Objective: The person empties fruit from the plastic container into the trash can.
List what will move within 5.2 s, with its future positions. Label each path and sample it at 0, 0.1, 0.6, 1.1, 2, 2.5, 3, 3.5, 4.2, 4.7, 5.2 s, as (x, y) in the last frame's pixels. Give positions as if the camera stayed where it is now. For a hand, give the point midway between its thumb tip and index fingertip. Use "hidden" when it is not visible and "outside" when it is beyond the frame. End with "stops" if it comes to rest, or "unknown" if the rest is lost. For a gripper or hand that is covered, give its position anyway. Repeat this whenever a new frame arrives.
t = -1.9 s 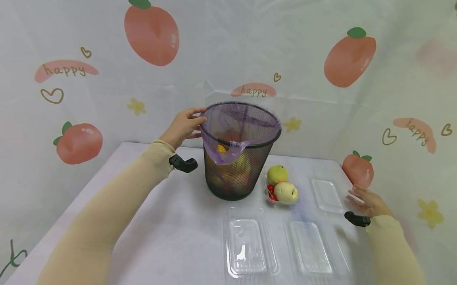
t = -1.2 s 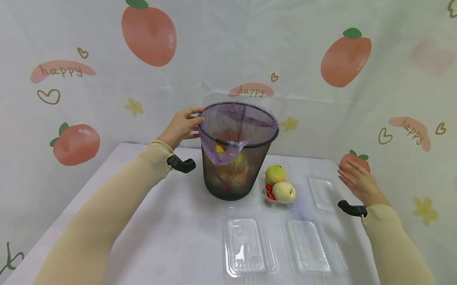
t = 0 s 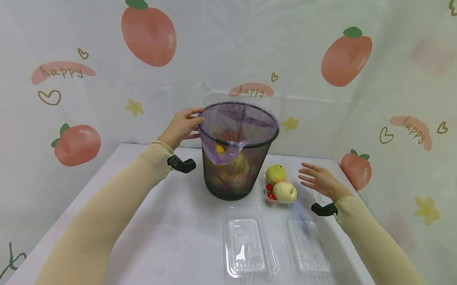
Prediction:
clear plastic container: (281, 188) (281, 188) (281, 188) (281, 188) (281, 188) (284, 188) (283, 187) (287, 184) (299, 171) (306, 159) (309, 149)
yellow-green pear: (276, 174) (276, 174) (276, 174) (276, 174) (275, 174) (277, 174) (275, 174) (281, 170) (294, 156) (301, 146) (304, 136)
pale peach with pink blush: (284, 192) (284, 192) (284, 192) (284, 192) (284, 191) (286, 191) (286, 190) (290, 187) (303, 174) (310, 163) (314, 154)
bunch of red cherries: (270, 192) (270, 192) (270, 192) (270, 192) (270, 192) (272, 193) (271, 193) (276, 188) (287, 175) (292, 165) (295, 155)
right hand: (302, 167) (301, 169) (293, 178) (292, 181) (291, 178) (293, 174) (294, 174) (299, 171) (314, 159) (323, 152) (328, 142)

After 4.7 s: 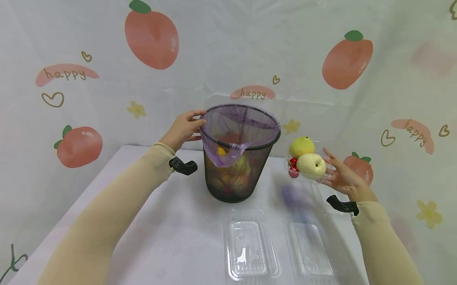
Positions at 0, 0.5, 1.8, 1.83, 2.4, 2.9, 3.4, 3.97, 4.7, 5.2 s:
clear plastic container: (307, 162) (311, 151) (310, 113) (309, 112) (290, 107) (277, 103) (267, 105) (262, 106) (259, 105) (258, 102)
yellow-green pear: (302, 148) (306, 138) (304, 97) (302, 96) (286, 90) (274, 87) (262, 91) (257, 95) (253, 97) (251, 97)
pale peach with pink blush: (311, 165) (315, 156) (313, 117) (312, 116) (294, 111) (279, 108) (267, 112) (262, 117) (259, 119) (257, 120)
bunch of red cherries: (293, 167) (296, 157) (290, 120) (290, 119) (273, 116) (261, 114) (252, 121) (251, 127) (253, 130) hidden
right hand: (325, 155) (329, 145) (328, 103) (327, 102) (309, 92) (297, 86) (283, 88) (275, 91) (269, 91) (267, 90)

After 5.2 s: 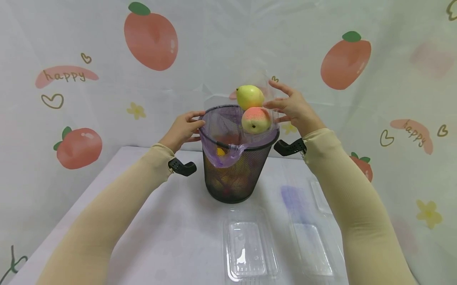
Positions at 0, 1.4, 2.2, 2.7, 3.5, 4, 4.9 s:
clear plastic container: (257, 103) (271, 93) (283, 97) (294, 102) (309, 116) (315, 134) (295, 174)
right hand: (265, 91) (283, 83) (298, 88) (312, 93) (329, 109) (333, 129) (304, 160)

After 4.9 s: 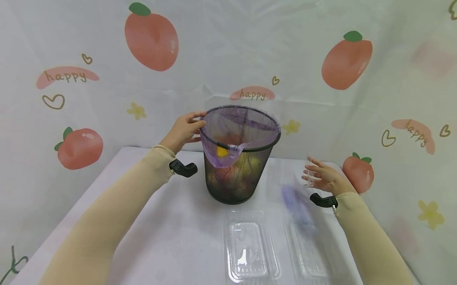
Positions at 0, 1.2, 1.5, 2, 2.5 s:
clear plastic container: (296, 174) (283, 187) stops
right hand: (305, 161) (297, 175) (300, 177) (298, 182) (296, 183)

